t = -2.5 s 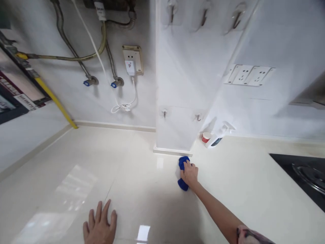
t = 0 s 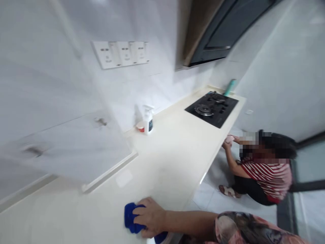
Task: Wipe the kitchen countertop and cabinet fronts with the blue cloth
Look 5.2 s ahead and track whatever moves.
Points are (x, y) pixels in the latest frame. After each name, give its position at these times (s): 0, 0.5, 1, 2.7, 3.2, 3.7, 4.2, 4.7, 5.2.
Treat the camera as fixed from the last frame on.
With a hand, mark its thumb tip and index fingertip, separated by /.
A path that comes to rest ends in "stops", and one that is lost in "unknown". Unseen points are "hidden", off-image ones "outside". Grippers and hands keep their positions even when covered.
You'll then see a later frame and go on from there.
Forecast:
blue cloth: (139, 220) (196, 167) (210, 146) (179, 175) outside (185, 193) outside outside (192, 198)
right hand: (140, 234)/(137, 224) (195, 168)/(193, 161) (208, 146)/(208, 142) (177, 173)/(178, 166) outside (182, 193)/(181, 183) outside outside (196, 203)/(189, 200)

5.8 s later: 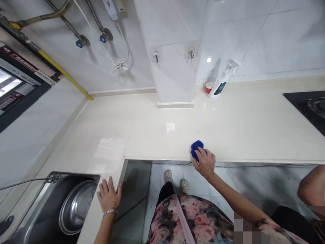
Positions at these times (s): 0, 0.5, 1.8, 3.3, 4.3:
blue cloth: (197, 150) (158, 158) (188, 157) (173, 148) (173, 148)
left hand: (119, 183)/(109, 178) (121, 184)/(110, 177) (124, 186)/(113, 178) (113, 217)/(96, 212) (112, 229)/(90, 221)
right hand: (196, 158)/(195, 151) (158, 166)/(152, 160) (189, 155)/(188, 148) (179, 152)/(180, 143) (174, 156)/(178, 145)

